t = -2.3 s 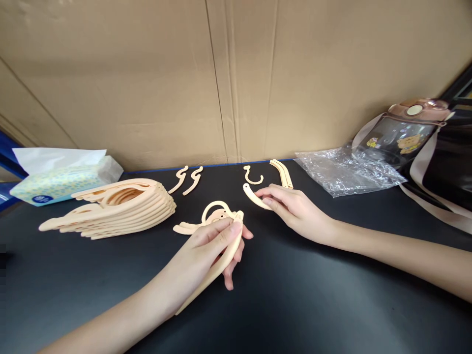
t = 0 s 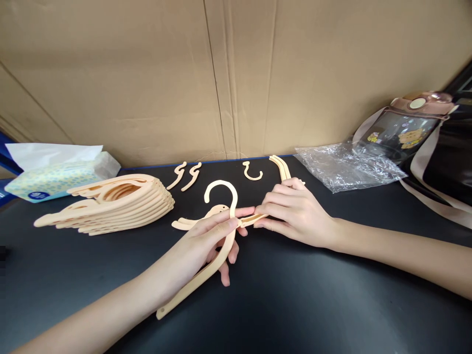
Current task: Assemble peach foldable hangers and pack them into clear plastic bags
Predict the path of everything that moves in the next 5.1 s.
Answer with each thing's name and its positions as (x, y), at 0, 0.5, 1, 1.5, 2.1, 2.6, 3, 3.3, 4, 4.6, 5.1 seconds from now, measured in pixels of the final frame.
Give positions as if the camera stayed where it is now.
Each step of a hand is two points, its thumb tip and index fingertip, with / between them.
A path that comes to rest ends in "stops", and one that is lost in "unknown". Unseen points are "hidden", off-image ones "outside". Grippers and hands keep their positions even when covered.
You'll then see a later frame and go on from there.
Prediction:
peach hanger arm with hook: (223, 253) (225, 253) (225, 253) (226, 256) (227, 259) (226, 258) (225, 257) (226, 256) (226, 258) (227, 261) (227, 262)
peach grooved hanger arm: (258, 217) (260, 220) (260, 217) (259, 219) (259, 226) (259, 227) (260, 228) (260, 229) (260, 229) (264, 220) (259, 200)
left hand: (242, 219)/(255, 211) (244, 218)/(255, 209) (240, 212)/(252, 207) (244, 218)/(252, 213) (248, 221)/(260, 237) (247, 223)/(256, 244) (245, 222)/(252, 244) (246, 218)/(256, 226) (251, 222)/(245, 261) (251, 227)/(246, 271) (251, 228)/(249, 263)
right hand: (256, 221)/(257, 216) (257, 222)/(257, 217) (256, 220)/(260, 215) (256, 222)/(259, 217) (257, 228)/(260, 223) (257, 229)/(261, 225) (257, 230)/(264, 228) (256, 232)/(265, 228) (257, 233)/(264, 227) (255, 232)/(259, 223) (255, 231)/(254, 218)

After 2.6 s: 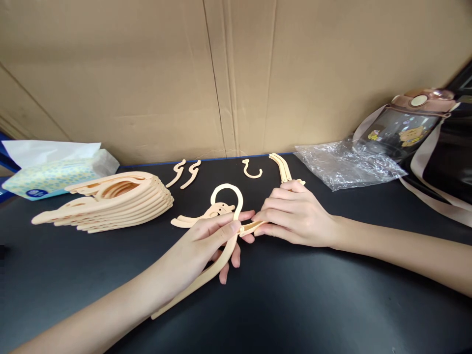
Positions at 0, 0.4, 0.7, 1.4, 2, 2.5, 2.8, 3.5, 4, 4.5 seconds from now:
peach hanger arm with hook: (225, 256) (224, 254) (224, 254) (225, 255) (226, 259) (226, 260) (227, 260) (227, 260) (227, 260) (253, 244)
peach grooved hanger arm: (257, 225) (258, 226) (258, 227) (258, 227) (263, 218) (258, 198) (253, 196) (247, 197) (245, 196) (251, 187)
left hand: (246, 220)/(255, 241) (244, 220)/(251, 242) (244, 216)/(255, 224) (250, 220)/(243, 259) (250, 224)/(245, 268) (250, 226)/(248, 261) (251, 227)/(247, 260) (255, 228)/(248, 263) (252, 228)/(244, 269) (260, 238)/(261, 253)
right hand: (256, 227)/(259, 222) (256, 228)/(263, 226) (255, 230)/(264, 226) (255, 230)/(263, 225) (253, 230)/(257, 221) (254, 229)/(253, 215) (255, 233)/(250, 216) (255, 240)/(247, 220) (256, 248)/(236, 217) (258, 212)/(256, 208)

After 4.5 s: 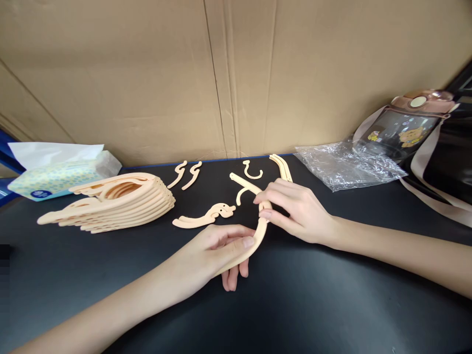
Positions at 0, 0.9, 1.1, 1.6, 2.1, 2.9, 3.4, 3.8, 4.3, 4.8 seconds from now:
peach hanger arm with hook: (254, 244) (268, 241) (265, 234) (266, 233) (266, 233) (265, 228) (265, 228) (261, 228) (260, 228) (257, 227)
peach grooved hanger arm: (252, 188) (257, 188) (259, 190) (259, 194) stops
peach notched hanger end piece: (195, 224) (195, 224) (195, 224) (195, 224) (195, 224) (195, 224) (195, 224) (195, 224) (204, 220) (211, 216)
left hand: (262, 238)/(263, 252) (253, 251)/(265, 247) (244, 237)/(255, 237) (238, 234)/(252, 235) (238, 235)/(252, 235) (241, 235)/(254, 228) (245, 237)/(256, 227) (255, 264)/(269, 261) (232, 222)/(240, 223) (214, 222)/(224, 207)
right hand: (259, 212)/(257, 208) (268, 196)/(271, 199) (272, 197)/(265, 192) (272, 199)/(266, 200) (272, 200)/(266, 201) (264, 196)/(264, 201) (260, 196)/(262, 200) (261, 202)/(259, 210) (260, 214)/(261, 220) (253, 235)/(259, 224)

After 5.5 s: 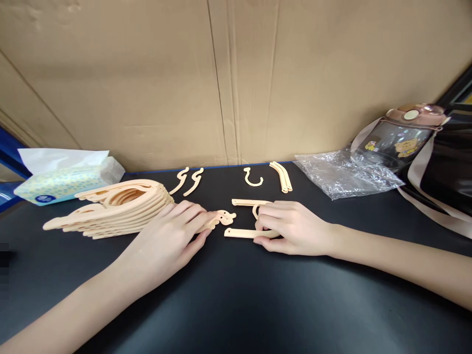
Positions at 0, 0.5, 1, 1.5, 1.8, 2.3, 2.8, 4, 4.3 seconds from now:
peach hanger arm with hook: (257, 234) (256, 230) (257, 228) (256, 230) (256, 230) (256, 236) (254, 240) (254, 244) (252, 245)
peach grooved hanger arm: (257, 203) (259, 199) (262, 191) (262, 191) (263, 191) (261, 193) (259, 195) stops
peach notched hanger end piece: (210, 224) (206, 225) (209, 224) (205, 228) (212, 233) (220, 236) (221, 240) (217, 251) (218, 251)
left hand: (211, 228)/(218, 218) (209, 227)/(218, 218) (200, 229)/(214, 225) (201, 229)/(202, 239) (215, 237)/(205, 248) (218, 239)/(210, 255) (219, 242)/(212, 261) (231, 257)/(211, 261) (230, 257)/(212, 262)
right hand: (257, 236)/(265, 237) (257, 232)/(267, 236) (263, 228)/(269, 234) (259, 230)/(269, 234) (258, 233)/(268, 234) (258, 240)/(269, 240) (258, 246)/(266, 242) (255, 251)/(257, 243) (254, 253)/(255, 248)

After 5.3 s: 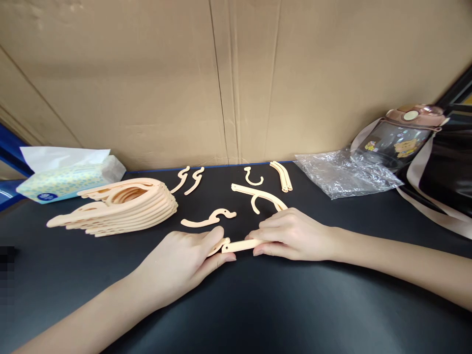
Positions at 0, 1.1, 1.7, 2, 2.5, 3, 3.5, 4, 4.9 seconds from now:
peach notched hanger end piece: (216, 249) (214, 247) (213, 248) (213, 248) (216, 251) (218, 252) (219, 253) (221, 253) (216, 259)

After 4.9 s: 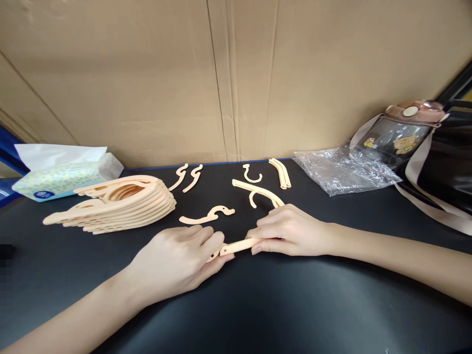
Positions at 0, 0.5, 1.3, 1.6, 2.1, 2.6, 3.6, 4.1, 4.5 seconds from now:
peach hanger arm with hook: (251, 242) (252, 242) (251, 240) (253, 241) (257, 247) (259, 255) (263, 261) stops
peach grooved hanger arm: (260, 191) (261, 190) (256, 191) (252, 192) (255, 196) (252, 200) stops
peach notched hanger end piece: (213, 256) (213, 256) (209, 258) (209, 260) (211, 266) (211, 275) (222, 274) (239, 244) (247, 243)
left hand: (227, 249)/(208, 257) (227, 252)/(207, 260) (227, 252)/(206, 259) (226, 254)/(204, 263) (227, 259)/(206, 265) (228, 271)/(205, 277) (209, 277)/(224, 279) (217, 250)/(232, 259) (223, 255)/(239, 259)
right hand: (253, 248)/(253, 250) (253, 249)/(253, 250) (253, 242)/(254, 238) (258, 213)/(258, 218) (255, 213)/(256, 214) (252, 216)/(252, 214) (256, 208)/(254, 214) (260, 206)/(255, 214) (260, 205)/(254, 209)

